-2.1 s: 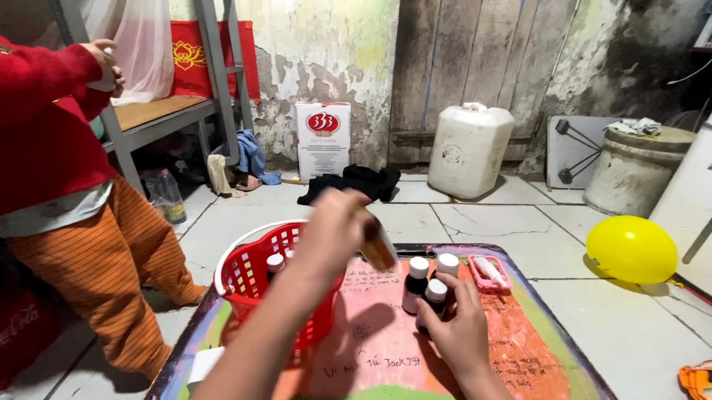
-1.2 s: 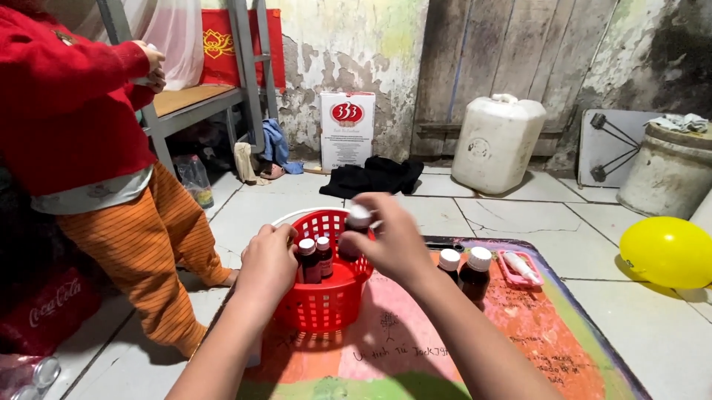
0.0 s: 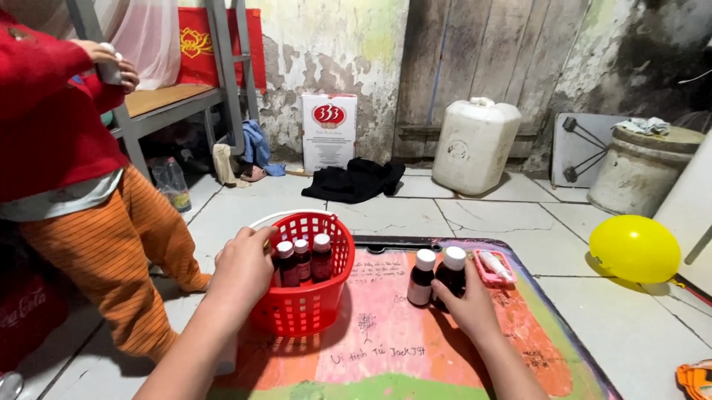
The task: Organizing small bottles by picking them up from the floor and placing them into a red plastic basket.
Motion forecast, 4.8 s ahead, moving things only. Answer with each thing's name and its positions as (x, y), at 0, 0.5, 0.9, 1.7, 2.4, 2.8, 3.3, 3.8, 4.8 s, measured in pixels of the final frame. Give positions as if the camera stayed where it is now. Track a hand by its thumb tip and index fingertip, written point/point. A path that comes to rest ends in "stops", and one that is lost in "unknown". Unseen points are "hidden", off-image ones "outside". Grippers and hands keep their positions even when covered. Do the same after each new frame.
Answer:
amber bottle with gold cap: hidden (259, 256) (259, 256) (259, 256) (261, 253) (263, 250) (308, 189) (406, 275) (379, 269)
large brown bottle with white cap: (449, 278) (459, 278) (469, 283) (317, 248) (321, 260) (324, 267) (324, 267) (324, 267) hidden
medium dark bottle with white cap and pale label: (421, 278) (419, 261) (418, 248) hidden hidden (409, 233) (425, 276) (423, 273) (411, 265)
left hand: (265, 253)/(271, 230) (442, 281)/(432, 250) (417, 235)/(408, 214) (307, 261)/(309, 255) (273, 247)/(271, 237) (269, 258)/(270, 235) (312, 184)/(316, 160) (408, 253)/(410, 240) (276, 255)/(284, 254)
right hand: (436, 287)/(451, 257) (444, 285)/(473, 256) (460, 270)/(490, 246) (303, 261)/(320, 234) (285, 273)/(299, 261) (422, 212)/(419, 219) (418, 269)/(426, 252) (419, 302)/(420, 264) (308, 274)/(317, 261)

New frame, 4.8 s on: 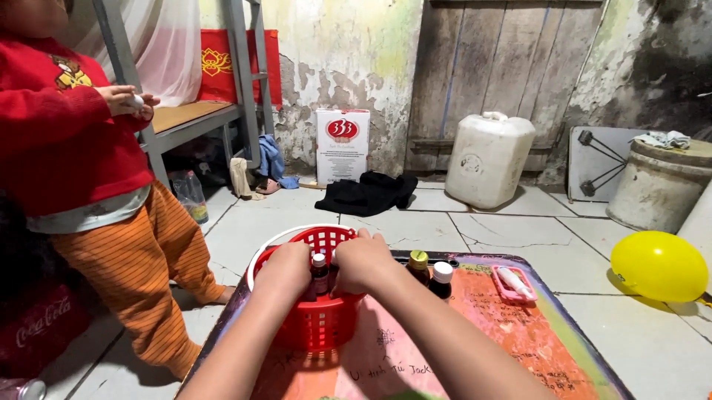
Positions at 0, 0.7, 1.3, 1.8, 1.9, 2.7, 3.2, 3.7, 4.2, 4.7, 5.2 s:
small dark bottle with white cap: (353, 265) (353, 265) (353, 265) (353, 265) (351, 264) (342, 256) (463, 324) (456, 307) (458, 299) stops
small dark bottle with white cap: hidden hidden (420, 268) (430, 314) stops
slim brown bottle with white cap: (319, 274) (319, 274) (319, 274) (319, 274) hidden hidden hidden hidden (451, 337) (446, 326) (445, 335)
left hand: (300, 270)/(308, 268) (307, 292)/(309, 275) (417, 265)/(421, 243) (419, 279)/(425, 249) (362, 251)/(367, 237) (320, 278)/(323, 269) (320, 291)/(323, 279) (331, 238)/(337, 234) (453, 333)/(458, 324) (431, 344)/(453, 274) (409, 301)/(426, 295)
right hand: (333, 289)/(341, 276) (480, 277)/(487, 261) (475, 272)/(457, 272) (482, 281)/(479, 268) (494, 277)/(505, 263) (342, 255)/(347, 243) (458, 311)/(458, 295) (452, 304)/(466, 281) (490, 293)/(477, 294) (460, 322)/(467, 297) (439, 336)/(451, 315)

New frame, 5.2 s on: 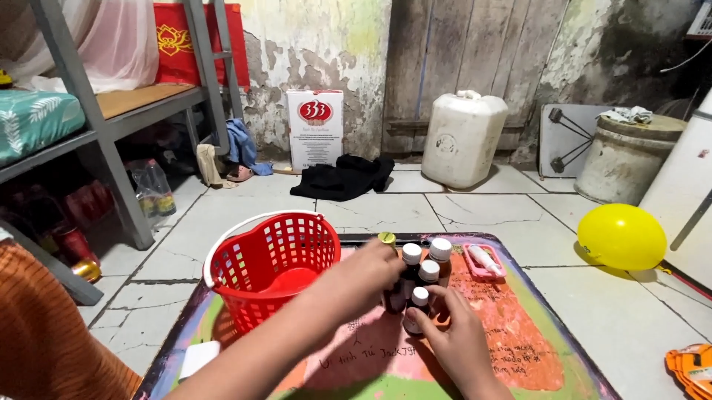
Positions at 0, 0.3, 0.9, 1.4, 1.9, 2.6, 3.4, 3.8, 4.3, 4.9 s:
amber bottle with gold cap: (386, 242) (386, 242) (386, 242) (386, 242) (386, 242) (382, 246) hidden hidden hidden (249, 253)
large brown bottle with white cap: (439, 259) (439, 259) (439, 259) (439, 259) (439, 259) (439, 259) (439, 259) (439, 259) (439, 259) (454, 269)
medium dark bottle with white cap and pale label: (411, 264) (411, 264) (411, 264) (411, 264) (411, 264) (411, 264) (411, 264) (411, 264) (411, 264) (338, 262)
small dark bottle with white cap: (428, 276) (428, 276) (428, 276) (428, 276) (428, 282) (429, 291) (395, 248) (350, 253) (310, 257) (310, 257)
small dark bottle with white cap: (395, 293) (294, 218) (283, 269) hidden hidden (279, 263) stops
slim brown bottle with white cap: (417, 312) (418, 308) (392, 265) (337, 259) (293, 253) stops
left hand: (378, 281)/(396, 274) (279, 205)/(278, 181) (281, 276)/(277, 259) (278, 255)/(279, 250) (283, 260)/(278, 251) (381, 222)/(382, 208) (261, 252)/(262, 239) (265, 256)/(263, 238) (260, 249)/(259, 226) (420, 267)/(419, 263)
right hand: (411, 314)/(423, 292) (414, 309)/(425, 291) (386, 272)/(396, 253) (297, 253)/(300, 244) (404, 252)/(408, 236) (420, 294)/(439, 277) (377, 253)/(396, 232) (304, 254)/(301, 237) (430, 236)/(440, 212) (446, 264)/(453, 255)

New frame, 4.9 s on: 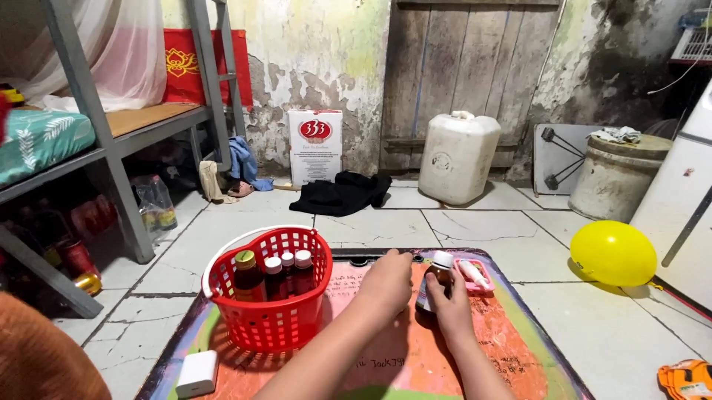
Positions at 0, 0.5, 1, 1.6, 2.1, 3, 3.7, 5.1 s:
large brown bottle with white cap: (436, 282) (434, 296) (342, 231) (373, 239) (392, 244) (425, 272) stops
medium dark bottle with white cap and pale label: (331, 275) (275, 272) (273, 273) (274, 276) (272, 279) (360, 236) (401, 281) (401, 281)
left hand: (405, 281)/(404, 276) (275, 254)/(272, 242) (279, 278)/(281, 268) (276, 280)/(279, 269) (277, 282)/(278, 272) (358, 219)/(356, 200) (367, 249)/(348, 225) (393, 267)/(377, 227)
right hand: (431, 278)/(440, 269) (437, 281)/(455, 262) (359, 217)/(383, 200) (296, 278)/(293, 261) (409, 223)/(414, 224) (446, 266)/(434, 257) (455, 265)/(442, 261) (457, 270)/(446, 263)

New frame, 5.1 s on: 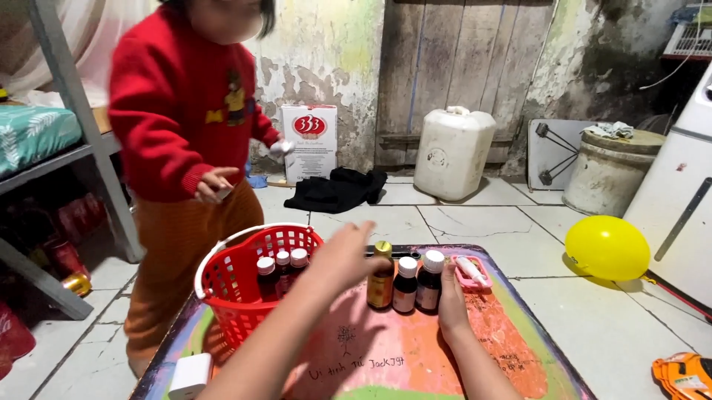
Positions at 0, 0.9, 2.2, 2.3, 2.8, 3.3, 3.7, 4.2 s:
small dark bottle with white cap: (298, 267) (298, 267) (298, 267) (298, 267) (298, 267) (418, 296) (406, 285) hidden
slim brown bottle with white cap: (283, 271) hidden (282, 247) (324, 246) (297, 253) (277, 258) (268, 290) hidden
left hand: (390, 263)/(373, 223) (266, 262)/(265, 264) (283, 240)/(285, 226) (325, 240)/(333, 221) (392, 301)/(406, 268) (281, 241)/(279, 233) (262, 267)/(267, 263) (261, 260)/(266, 247)
right hand: (454, 266)/(443, 258) (294, 268)/(287, 256) (427, 276)/(438, 258) (449, 272)/(450, 259) (435, 275)/(444, 259) (411, 289)/(429, 276) (397, 283)/(410, 266) (280, 257)/(285, 249)

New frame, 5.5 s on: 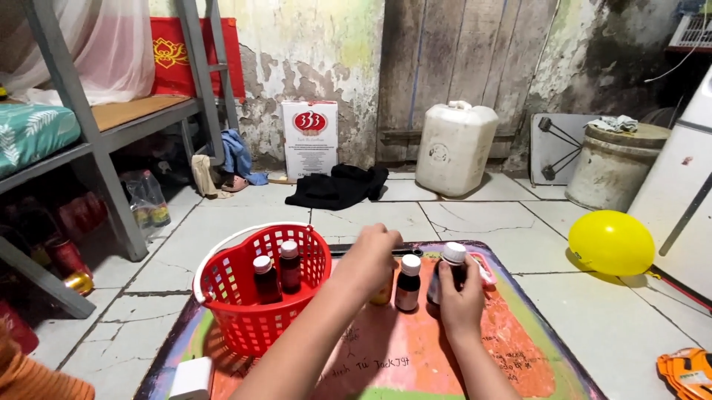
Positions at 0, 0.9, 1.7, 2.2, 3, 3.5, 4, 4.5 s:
amber bottle with gold cap: (382, 283) hidden (240, 264) hidden hidden (235, 269) hidden hidden
large brown bottle with white cap: (447, 278) (297, 235) (274, 270) (274, 270) (307, 240) (413, 281) (409, 284) hidden
medium dark bottle with white cap and pale label: (408, 282) (408, 282) (399, 292) (274, 287) (270, 290) (270, 290) (269, 292) (337, 218)
left hand: (385, 259)/(396, 249) (254, 278)/(256, 256) (256, 277)/(250, 254) (249, 270)/(254, 254) (245, 273)/(253, 257) (244, 276)/(253, 260) (244, 274)/(253, 258) (245, 273)/(248, 262)
right hand: (444, 266)/(452, 254) (285, 241)/(307, 212) (398, 280)/(389, 261) (270, 291)/(269, 249) (316, 233)/(325, 226) (408, 270)/(421, 255) (269, 302)/(284, 286) (340, 221)/(355, 205)

